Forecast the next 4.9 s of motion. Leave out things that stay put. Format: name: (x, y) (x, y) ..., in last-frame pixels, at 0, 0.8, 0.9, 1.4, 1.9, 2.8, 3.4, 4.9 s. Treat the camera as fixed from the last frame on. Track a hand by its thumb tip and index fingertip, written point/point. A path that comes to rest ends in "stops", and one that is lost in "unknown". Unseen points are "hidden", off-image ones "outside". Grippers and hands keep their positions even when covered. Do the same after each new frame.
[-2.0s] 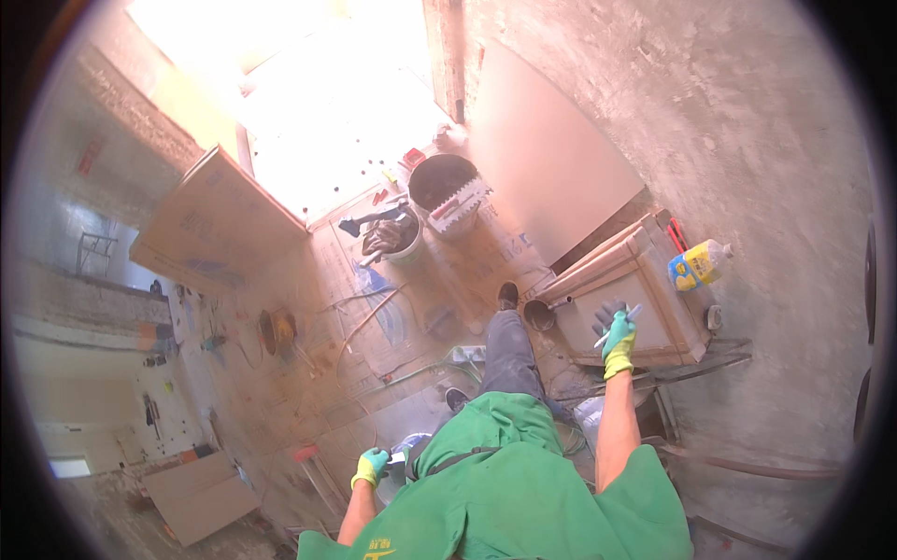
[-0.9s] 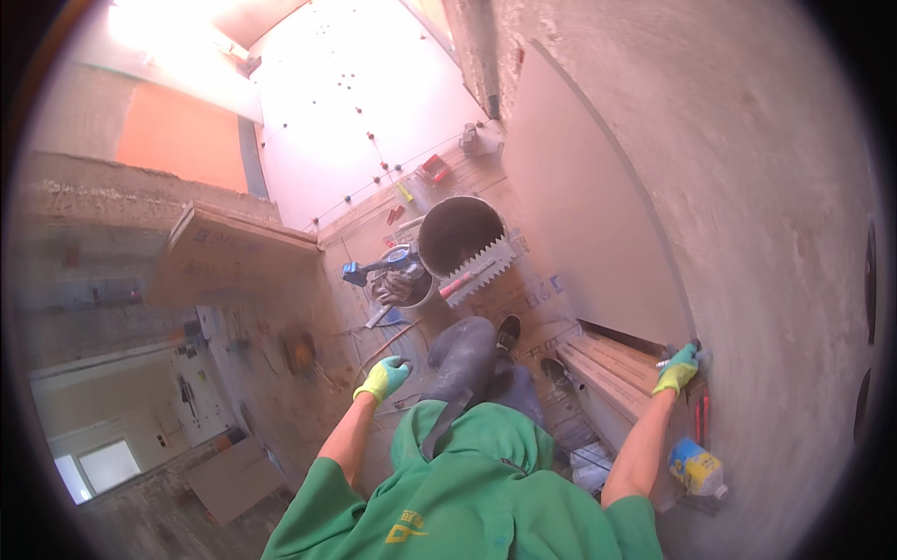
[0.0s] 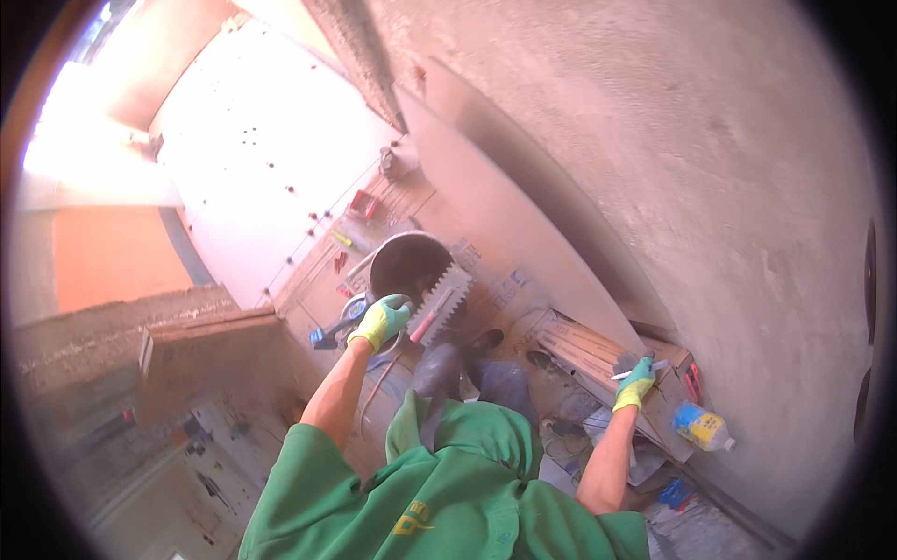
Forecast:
large square beige ceramic tile: (505, 231) (493, 255) (489, 259) (464, 265) (463, 268) (477, 355) (518, 459) outside
white and light blue marker pen: (635, 371) (574, 393) (562, 388) (567, 378) hidden hidden hidden outside
left hand: (408, 308)/(408, 302) (435, 195)/(429, 205) (400, 168)/(403, 182) (321, 120)/(317, 127) (323, 117)/(310, 120) (413, 101)/(392, 88) (504, 234)/(479, 224) outside
right hand: (650, 352)/(636, 353) (596, 380)/(590, 367) (585, 378)/(581, 367) (558, 373)/(558, 362) (571, 378)/(567, 368) (510, 517)/(517, 513) outside outside

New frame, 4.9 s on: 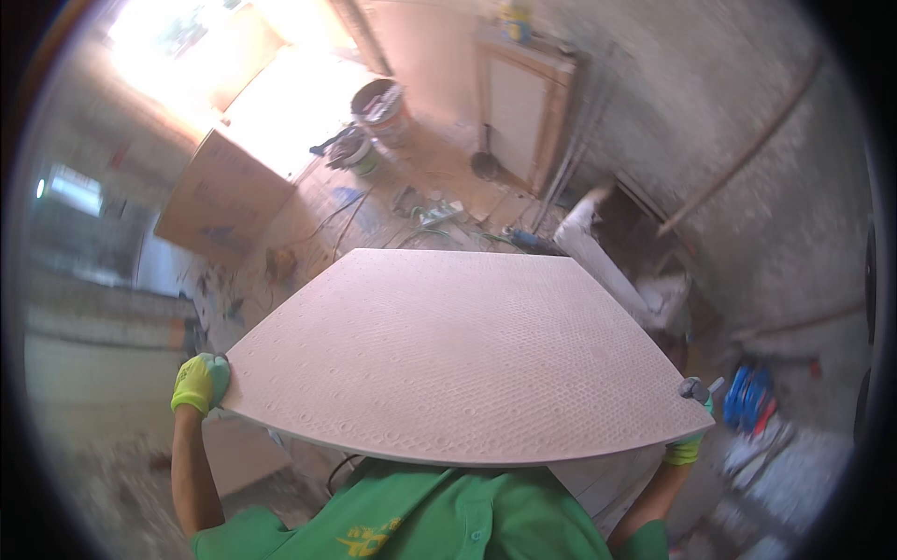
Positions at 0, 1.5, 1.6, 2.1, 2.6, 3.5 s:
large square beige ceramic tile: (455, 350) (387, 468) (420, 466) (479, 457) (473, 449) (459, 441)
white and light blue marker pen: (711, 389) (691, 298) (696, 324) (689, 375) (690, 377) (698, 377)
left hand: (218, 361)/(214, 369) outside outside outside outside outside
right hand: (693, 389)/(686, 388) (680, 299)/(648, 283) (684, 327)/(656, 310) (679, 374)/(658, 364) (682, 379)/(661, 365) (692, 372)/(673, 359)

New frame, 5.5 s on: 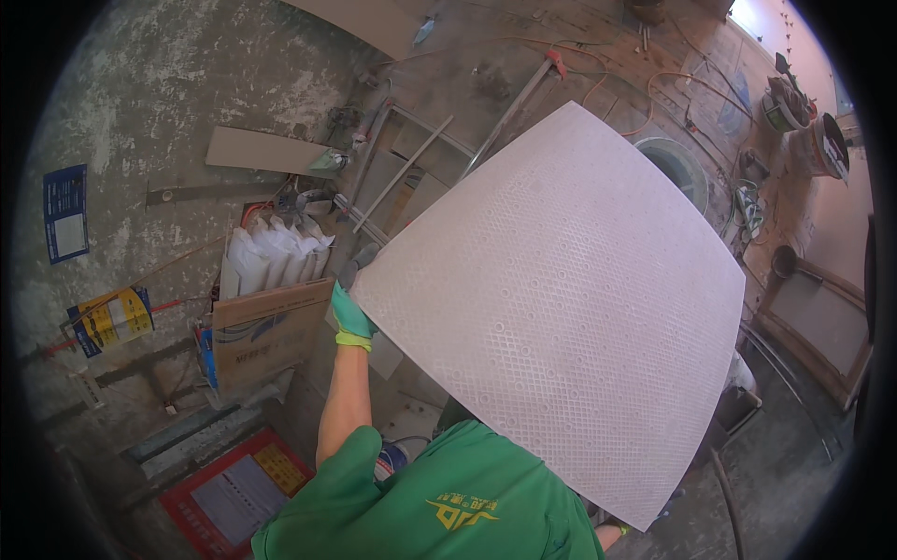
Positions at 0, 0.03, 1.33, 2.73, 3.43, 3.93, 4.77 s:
large square beige ceramic tile: (575, 301) (575, 301) (683, 211) (643, 135) (629, 207) (633, 203) (634, 196)
white and light blue marker pen: hidden hidden hidden (796, 132) (725, 130) (721, 110) (746, 216)
left hand: (349, 264)/(370, 248) (349, 264)/(370, 248) (358, 18)/(402, 14) (466, 228)/(470, 236) (513, 284)/(503, 297) (530, 266)/(524, 286) (567, 271)/(560, 284)
right hand: (678, 464)/(681, 443) (678, 464)/(681, 443) (804, 467)/(818, 445) (791, 129)/(785, 124) (714, 117)/(720, 126) (710, 107)/(715, 112) (734, 193)/(726, 211)

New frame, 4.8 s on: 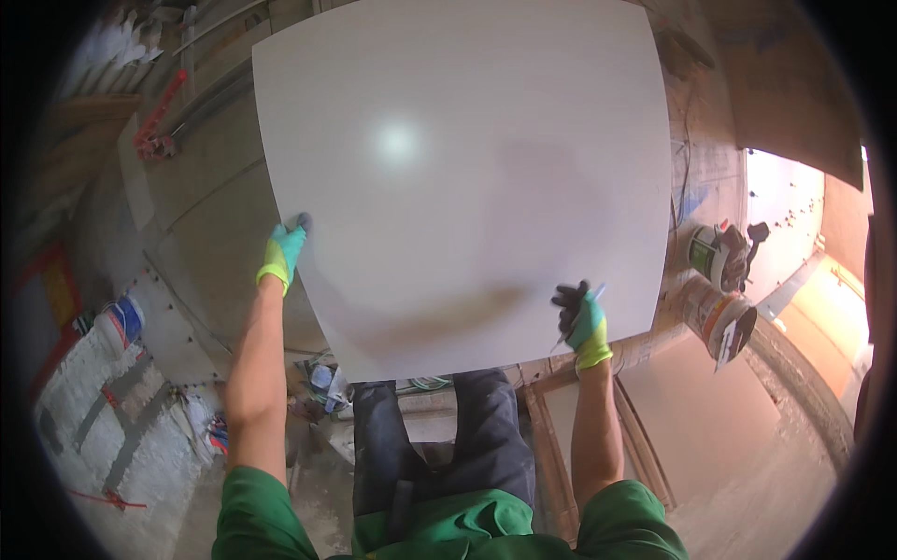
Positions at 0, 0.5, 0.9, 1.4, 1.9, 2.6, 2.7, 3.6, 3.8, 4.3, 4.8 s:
large square beige ceramic tile: (469, 182) (472, 191) (467, 197) (459, 192) (539, 207) (542, 191) (522, 197) (450, 294) stops
white and light blue marker pen: (580, 316) (545, 356) (558, 351) (571, 348) (603, 352) hidden hidden (486, 374) (479, 378) (475, 374) (489, 369)
long steel ruler: hidden (288, 346) (288, 346) (288, 346) (281, 349) (232, 310) (199, 307) (379, 405) (372, 407) stops
left hand: (306, 218)/(299, 225) (371, 284)/(370, 288) (375, 283)/(377, 281) (392, 279)/(388, 279) (307, 349)/(310, 355) (227, 310)/(225, 303) (186, 299)/(183, 286) (360, 411)/(364, 394) (399, 393)/(407, 382) (404, 391)/(411, 388) (406, 394)/(417, 389)
right hand: (588, 282)/(561, 289) (543, 339)/(532, 345) (557, 335)/(550, 338) (564, 334)/(559, 337) (590, 345)/(589, 345) (588, 353)/(582, 360) (583, 346)/(573, 357) (472, 371)/(466, 373) (464, 379)/(459, 383) (462, 374)/(457, 383) (475, 370)/(472, 376)

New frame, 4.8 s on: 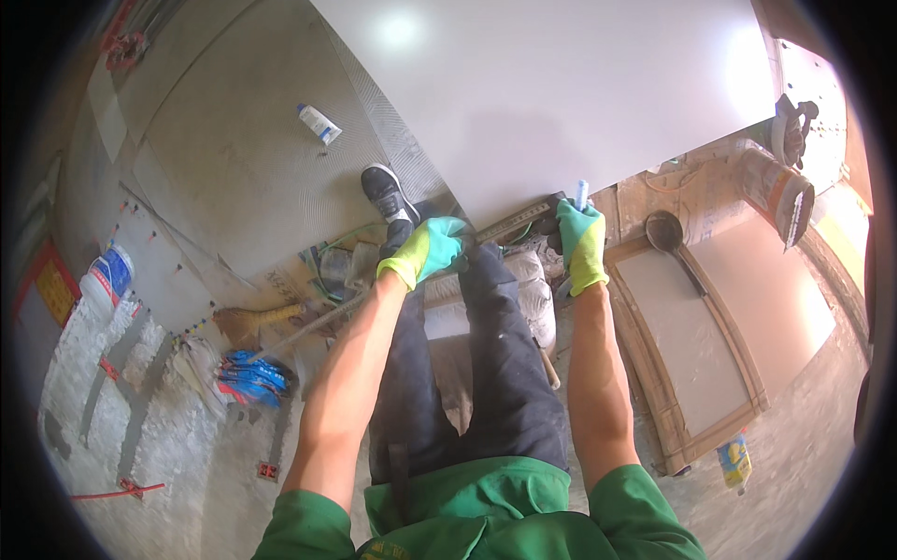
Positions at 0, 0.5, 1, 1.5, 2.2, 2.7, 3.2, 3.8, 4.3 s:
white and light blue marker pen: (580, 199) (600, 193) (613, 190) (615, 187) (619, 186) (636, 223) (646, 230) stops
long steel ruler: (413, 269) (423, 265) (430, 268) (428, 268) (425, 267) (440, 258) stops
right hand: (561, 201)/(557, 212) (582, 198)/(573, 200) (594, 194)/(583, 192) (597, 191)/(585, 192) (598, 190)/(587, 190) (633, 199)/(607, 202) (641, 212)/(629, 199) (636, 208)/(624, 197) (633, 210)/(623, 201)

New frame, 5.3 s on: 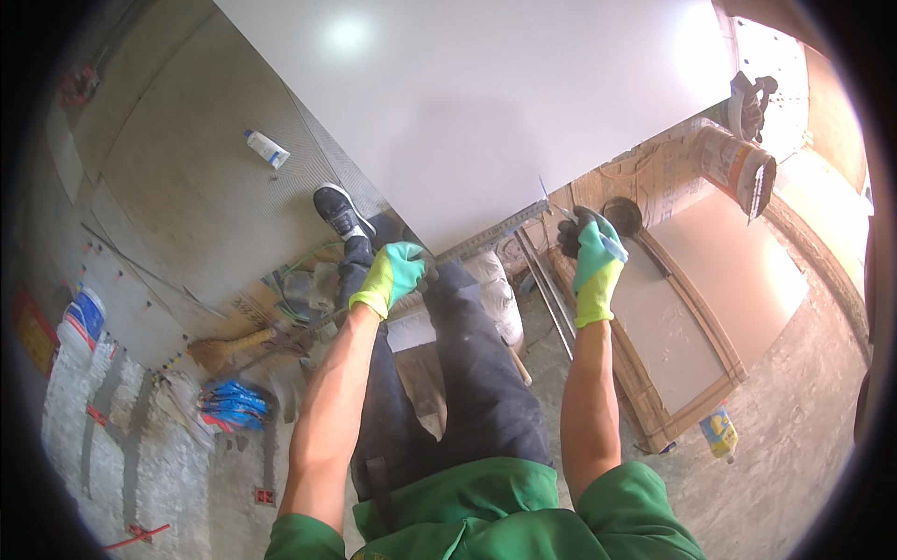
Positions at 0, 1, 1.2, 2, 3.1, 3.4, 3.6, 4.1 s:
white and light blue marker pen: (596, 235) (471, 169) (462, 178) (461, 198) (481, 243) (491, 239) stops
long steel ruler: (395, 280) (338, 79) (354, 57) outside outside outside stops
left hand: (424, 265)/(434, 266) (238, 31)/(251, 33) outside unknown
right hand: (592, 222)/(579, 213) (470, 165)/(456, 160) (454, 159)/(438, 153) (474, 188)/(457, 185) (499, 224)/(489, 221) (501, 220)/(489, 217) stops

